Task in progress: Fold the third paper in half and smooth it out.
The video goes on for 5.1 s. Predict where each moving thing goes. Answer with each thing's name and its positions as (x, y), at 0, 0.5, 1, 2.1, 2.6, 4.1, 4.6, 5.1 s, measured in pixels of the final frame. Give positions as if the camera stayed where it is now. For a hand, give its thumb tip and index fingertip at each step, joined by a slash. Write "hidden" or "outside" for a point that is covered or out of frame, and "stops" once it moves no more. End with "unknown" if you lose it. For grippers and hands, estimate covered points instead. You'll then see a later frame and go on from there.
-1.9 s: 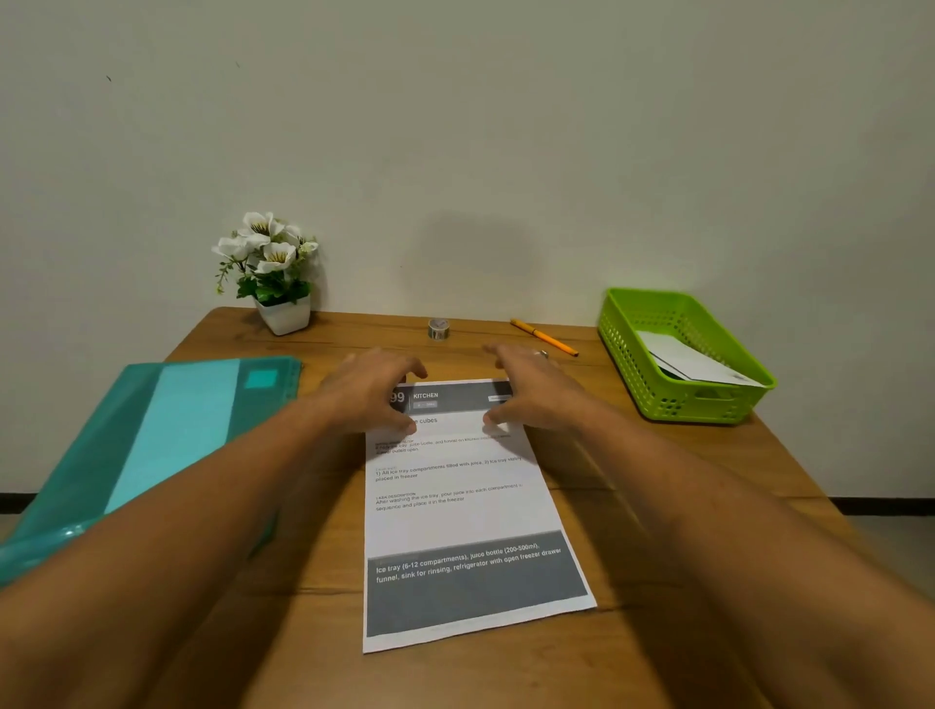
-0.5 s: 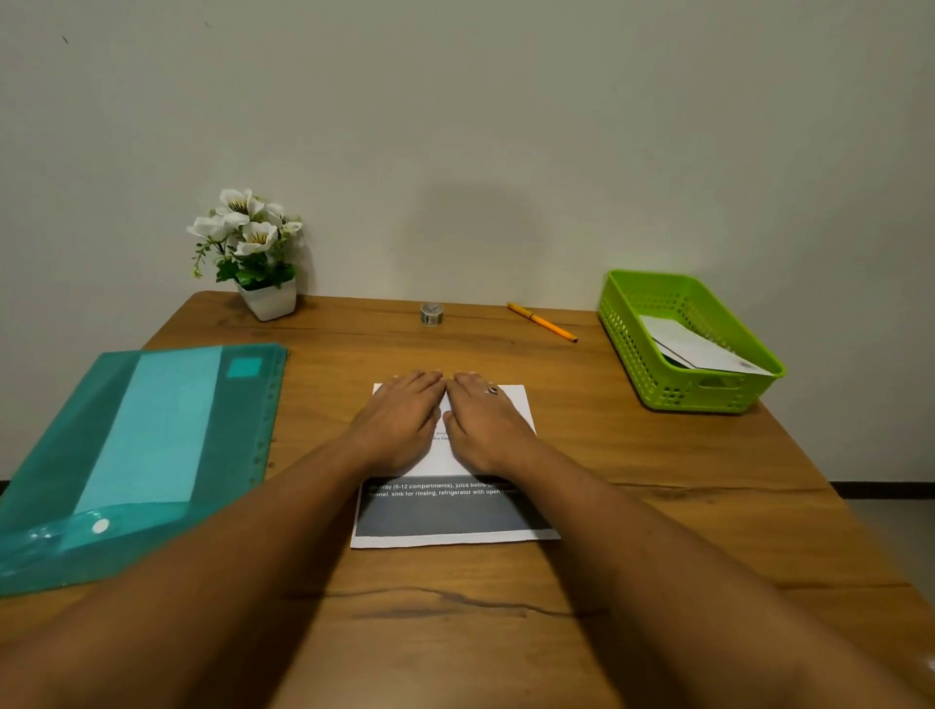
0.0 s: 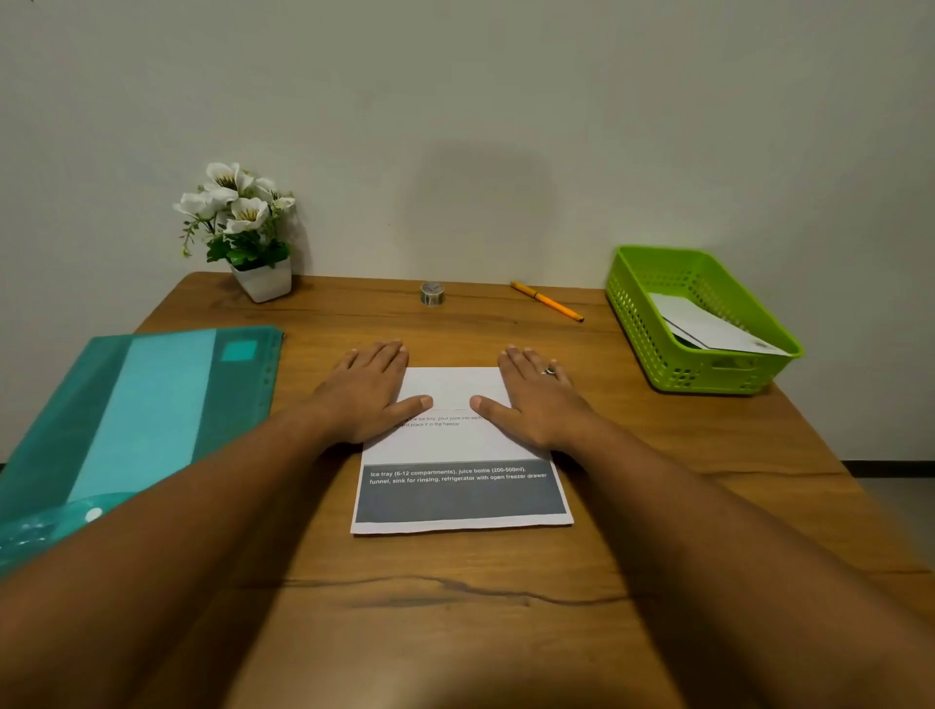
printed sheet of paper: (457, 443) (460, 446) (452, 433) (446, 415) (451, 411) (464, 394) (453, 382) (457, 383)
left hand: (428, 396)/(405, 344) (428, 408)/(421, 365) (433, 393)/(436, 338) (438, 394)/(435, 353) (427, 402)/(408, 350) (448, 402)/(453, 365) (444, 385)/(454, 349) (428, 375)/(404, 338)
right hand: (474, 395)/(503, 348) (487, 409)/(489, 353) (491, 388)/(481, 337) (453, 395)/(468, 355) (477, 390)/(507, 348) (458, 409)/(481, 362) (455, 384)/(467, 347) (481, 383)/(504, 347)

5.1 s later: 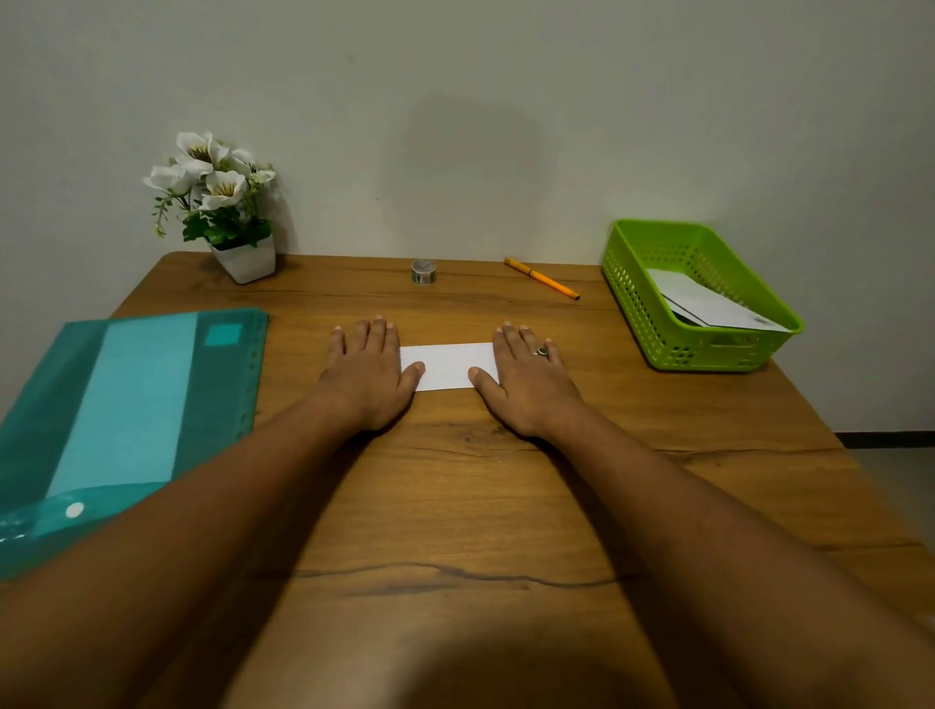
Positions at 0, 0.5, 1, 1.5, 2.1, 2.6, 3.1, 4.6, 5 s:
printed sheet of paper: (450, 365) (435, 365) (438, 367) (446, 383) (438, 349) (414, 280) (416, 274) (419, 279) (419, 292)
left hand: (421, 358)/(395, 319) (404, 364)/(394, 322) (404, 366)/(390, 324) (411, 391)/(384, 363) (412, 270)/(422, 274) (397, 173)/(406, 188) (328, 192)/(332, 200) (403, 177)/(406, 189) (350, 206)/(355, 221)
right hand: (475, 365)/(498, 327) (453, 368)/(483, 328) (469, 374)/(498, 331) (472, 386)/(504, 342) (438, 287)/(432, 311) (450, 256)/(472, 298) (523, 280)/(518, 290) (460, 257)/(451, 276) (520, 296)/(516, 313)

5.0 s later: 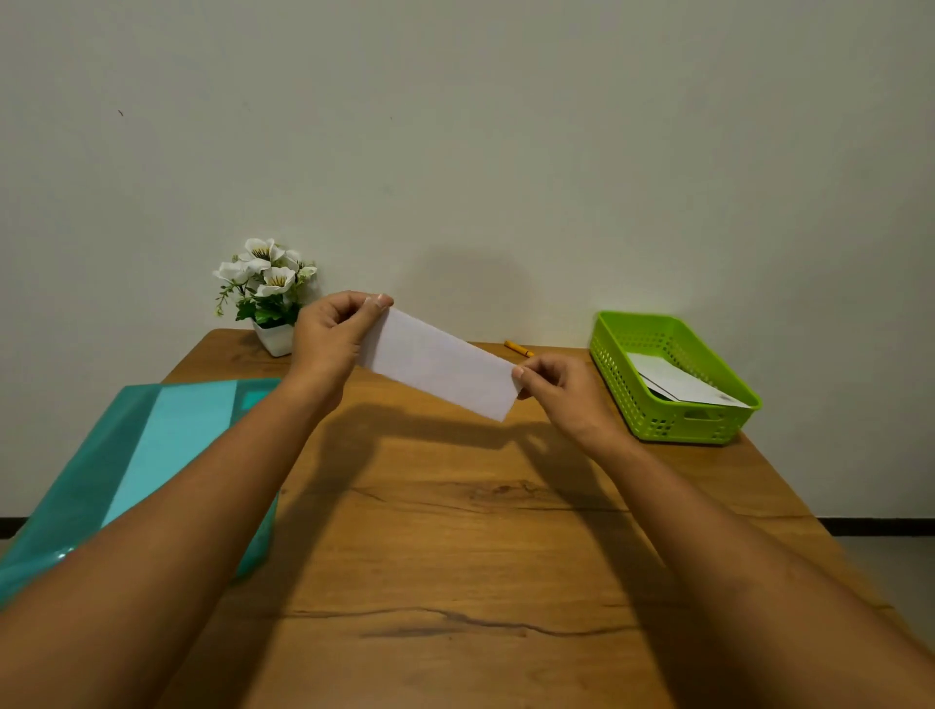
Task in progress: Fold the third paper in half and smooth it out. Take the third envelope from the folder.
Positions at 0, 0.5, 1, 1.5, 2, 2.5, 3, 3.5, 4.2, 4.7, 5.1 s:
printed sheet of paper: (438, 364) (467, 418) (476, 416) (447, 421) (449, 421) (442, 420) (446, 424) stops
white envelope: (175, 446) (175, 446) (175, 446) (175, 446) (175, 446) (175, 446) (175, 446) (175, 446) (175, 446) (152, 462) (158, 460)
teal plastic folder: (156, 466) (156, 466) (156, 466) (156, 466) (156, 466) (156, 466) (156, 466) (156, 466) (134, 518) (130, 504) (127, 513)
left hand: (386, 298)/(388, 309) (428, 425)/(430, 397) (425, 428)/(426, 399) (409, 420)/(383, 390) (411, 421)/(407, 388) (411, 419)/(405, 387) (395, 413)/(389, 380) (197, 457)/(185, 438) (112, 581)/(134, 538) (101, 513)/(99, 517) (136, 573)/(133, 515)
right hand: (518, 371)/(514, 385) (527, 382)/(517, 371) (430, 432)/(429, 404) (484, 428)/(505, 398) (481, 427)/(505, 398) (437, 436)/(456, 400) (483, 429)/(512, 396) (244, 482)/(268, 428) (152, 587)/(173, 521) (154, 545)/(152, 525) (143, 533)/(148, 535)

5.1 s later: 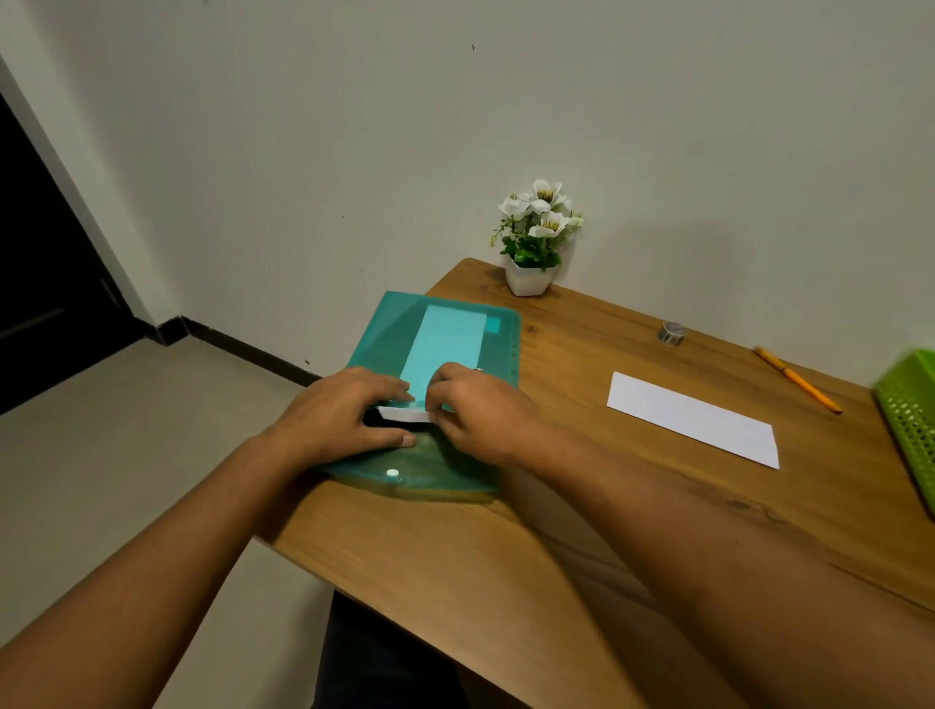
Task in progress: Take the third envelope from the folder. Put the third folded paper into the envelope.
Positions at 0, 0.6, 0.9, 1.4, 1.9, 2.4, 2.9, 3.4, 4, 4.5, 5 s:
printed sheet of paper: (692, 418) (692, 418) (692, 418) (692, 418) (692, 418) (692, 418) (692, 418) (714, 423) (764, 451) (757, 456) (817, 461)
white envelope: (441, 354) (445, 374) (424, 351) (576, 239) (685, 325) (629, 345) (627, 347) (630, 349) (630, 350) (624, 352) (633, 354)
teal plastic folder: (419, 387) (429, 382) (429, 421) (438, 371) stops
left hand: (416, 435)/(413, 390) (420, 425)/(417, 405) (419, 429)/(423, 387) (446, 370)/(467, 358) (681, 315)/(683, 322) (635, 378)/(621, 338) (658, 397)/(661, 389) (662, 399)/(659, 392) (660, 408)/(653, 404) (669, 411)/(666, 404) (656, 407)/(668, 398)
right hand: (429, 407)/(428, 410) (455, 416)/(450, 408) (456, 331)/(461, 341) (685, 197)/(668, 197) (754, 348)/(749, 326) (696, 404)/(707, 386) (712, 401)/(712, 385) (709, 445)/(728, 415) (733, 480)/(771, 458) (728, 455)/(719, 420) (800, 409)/(782, 435)

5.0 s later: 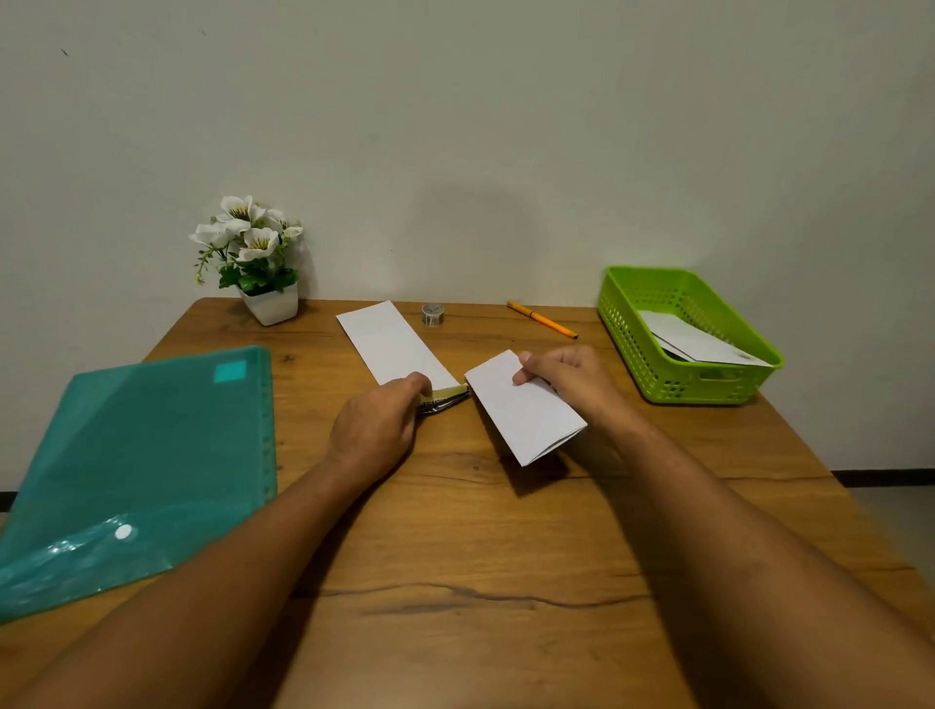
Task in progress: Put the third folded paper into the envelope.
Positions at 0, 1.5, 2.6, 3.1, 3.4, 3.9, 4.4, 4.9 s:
printed sheet of paper: (523, 408) (488, 426) (466, 409) (467, 406) (467, 394) hidden hidden hidden
white envelope: (394, 349) (400, 347) (406, 351) (406, 350) (415, 351) (412, 351) (453, 304) (474, 214)
left hand: (416, 398)/(426, 384) (436, 413)/(450, 386) (447, 415)/(453, 389) (447, 418)/(453, 391) (445, 420)/(459, 393) (438, 422)/(451, 396) (444, 302)/(438, 250) (443, 148)/(443, 143)
right hand: (521, 357)/(517, 384) (475, 382)/(479, 408) (484, 417)/(494, 374) (483, 428)/(486, 378) (470, 404)/(476, 381) (479, 386)/(471, 381) (474, 267)/(470, 279) (516, 152)/(511, 122)

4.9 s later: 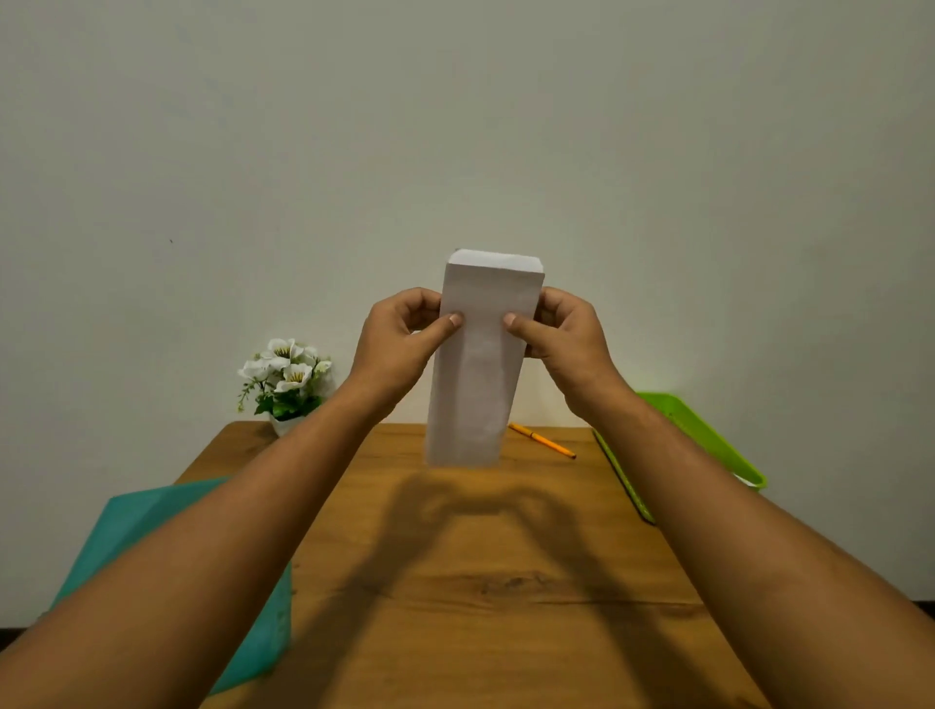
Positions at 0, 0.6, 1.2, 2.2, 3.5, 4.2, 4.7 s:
white envelope: (479, 363) (475, 439) (470, 457) (493, 538) (497, 526) stops
left hand: (456, 317)/(456, 313) (453, 366)/(449, 333) (462, 368)/(464, 366) (403, 471)/(406, 478) (406, 521)/(408, 505) (400, 520)/(399, 517) (401, 525)/(401, 508)
right hand: (511, 318)/(506, 298) (497, 372)/(499, 333) (474, 368)/(471, 369) (494, 427)/(494, 424) (452, 532)/(466, 491) (424, 502)/(411, 489) (425, 498)/(413, 487)

